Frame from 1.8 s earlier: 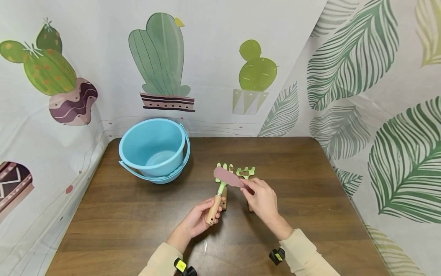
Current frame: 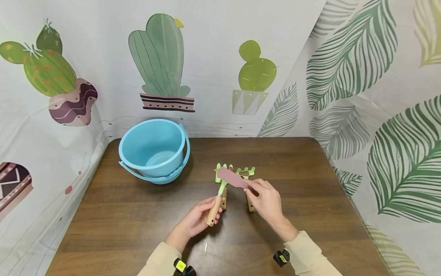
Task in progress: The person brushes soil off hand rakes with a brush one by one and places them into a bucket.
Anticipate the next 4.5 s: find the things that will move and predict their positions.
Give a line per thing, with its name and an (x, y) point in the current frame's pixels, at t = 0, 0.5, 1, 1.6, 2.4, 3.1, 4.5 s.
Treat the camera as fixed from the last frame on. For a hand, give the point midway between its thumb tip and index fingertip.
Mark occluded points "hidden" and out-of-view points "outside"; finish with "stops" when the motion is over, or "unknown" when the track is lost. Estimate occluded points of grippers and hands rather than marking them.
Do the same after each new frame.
pink scrubbing brush: (238, 181) (241, 182) (245, 182) (251, 184) (253, 181) (252, 180) (243, 185)
green claw rake with wooden handle: (219, 196) (219, 196) (218, 196) (217, 197) (216, 200) (215, 202) (214, 205)
left hand: (222, 202) (221, 202) (221, 202) (219, 202) (218, 207) (216, 210) (213, 211)
right hand: (247, 185) (249, 187) (254, 188) (259, 189) (262, 186) (260, 185) (252, 189)

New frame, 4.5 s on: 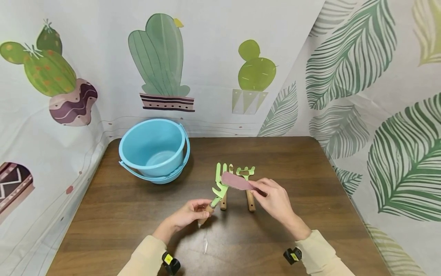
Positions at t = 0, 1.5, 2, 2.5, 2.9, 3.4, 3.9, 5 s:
pink scrubbing brush: (243, 184) (249, 186) (250, 186) (252, 185) (253, 184) stops
green claw rake with wooden handle: (214, 204) (213, 206) (212, 203) (208, 198) (205, 196) (200, 192) (195, 187) (181, 160)
left hand: (213, 211) (212, 212) (211, 210) (207, 206) (204, 203) (200, 199) (194, 193) (177, 166)
right hand: (252, 188) (258, 190) (260, 190) (261, 190) (262, 190) (264, 190) stops

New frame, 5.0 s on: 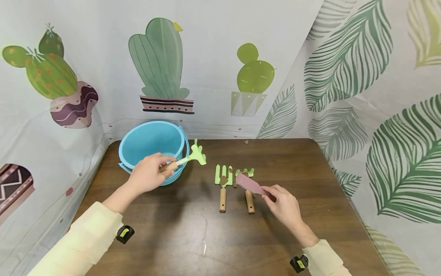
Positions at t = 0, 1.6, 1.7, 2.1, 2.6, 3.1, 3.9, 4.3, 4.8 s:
green claw rake with wooden handle: (181, 162) (158, 140) (157, 140) (155, 146) (154, 149) (153, 155) (148, 166) stops
left hand: (176, 167) (154, 142) (153, 143) (152, 146) (152, 149) (151, 154) (152, 156) (148, 150) (158, 143)

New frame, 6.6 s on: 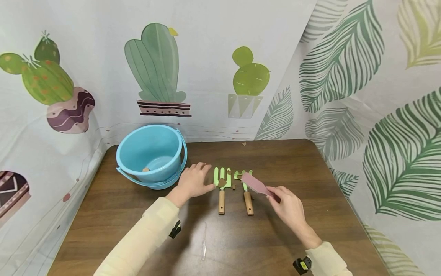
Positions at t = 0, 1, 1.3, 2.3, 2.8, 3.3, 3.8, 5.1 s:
pink scrubbing brush: (259, 187) (259, 188) (259, 187) (260, 188) (260, 188) (259, 189) (258, 189) (250, 187)
green fork rake with wooden handle: (222, 190) (222, 190) (222, 189) (219, 190) (215, 189) (213, 189) (208, 187) (206, 191)
left hand: (214, 176) (224, 193) (225, 199) (217, 198) (214, 194) (211, 194) (205, 193) (200, 196)
right hand: (269, 193) (269, 195) (269, 195) (270, 195) (270, 195) (270, 195) (268, 195) (259, 193)

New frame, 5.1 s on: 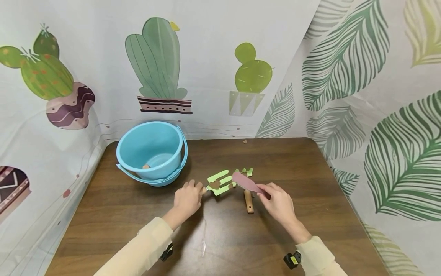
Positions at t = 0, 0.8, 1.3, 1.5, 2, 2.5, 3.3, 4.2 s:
pink scrubbing brush: (251, 186) (238, 185) (232, 189) (233, 190) (234, 190) (236, 190) (231, 189) (236, 190)
right hand: (259, 191) (247, 190) (242, 192) (242, 193) (244, 192) (246, 193) (241, 192) (246, 192)

